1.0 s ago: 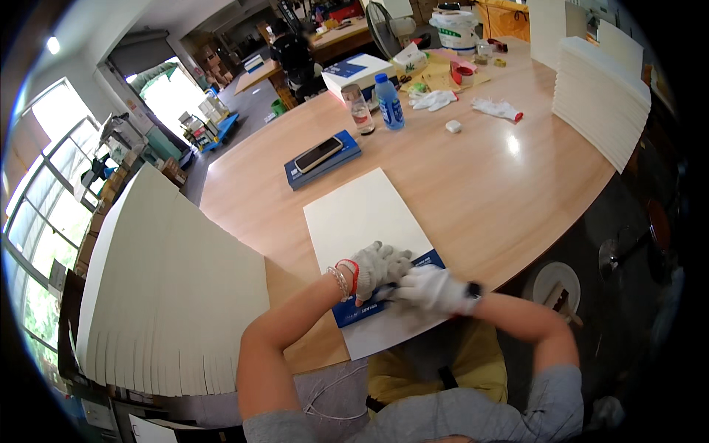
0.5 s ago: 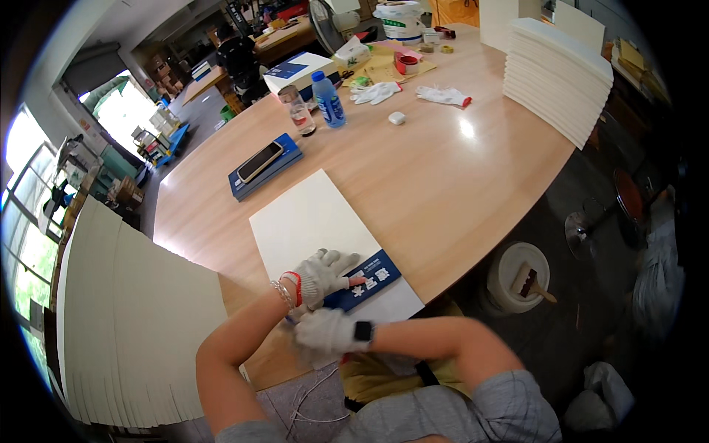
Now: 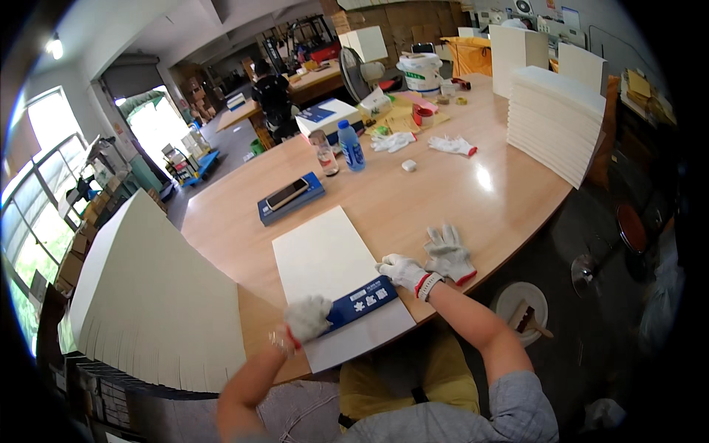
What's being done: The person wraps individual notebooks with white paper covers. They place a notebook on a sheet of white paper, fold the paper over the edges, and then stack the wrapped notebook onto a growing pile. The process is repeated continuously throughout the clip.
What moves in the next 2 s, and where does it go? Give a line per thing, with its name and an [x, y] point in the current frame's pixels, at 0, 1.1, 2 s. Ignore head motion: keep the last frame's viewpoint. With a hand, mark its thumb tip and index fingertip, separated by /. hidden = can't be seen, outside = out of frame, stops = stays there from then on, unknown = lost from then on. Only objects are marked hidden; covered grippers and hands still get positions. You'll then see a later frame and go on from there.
white cover with blue printed band: [330, 269] [125, 263] [83, 281]
left hand: [329, 330]/[335, 311] [131, 350]/[99, 323] [126, 341]/[87, 348]
right hand: [376, 264]/[384, 266] [213, 210]/[208, 201] [119, 253]/[107, 255]

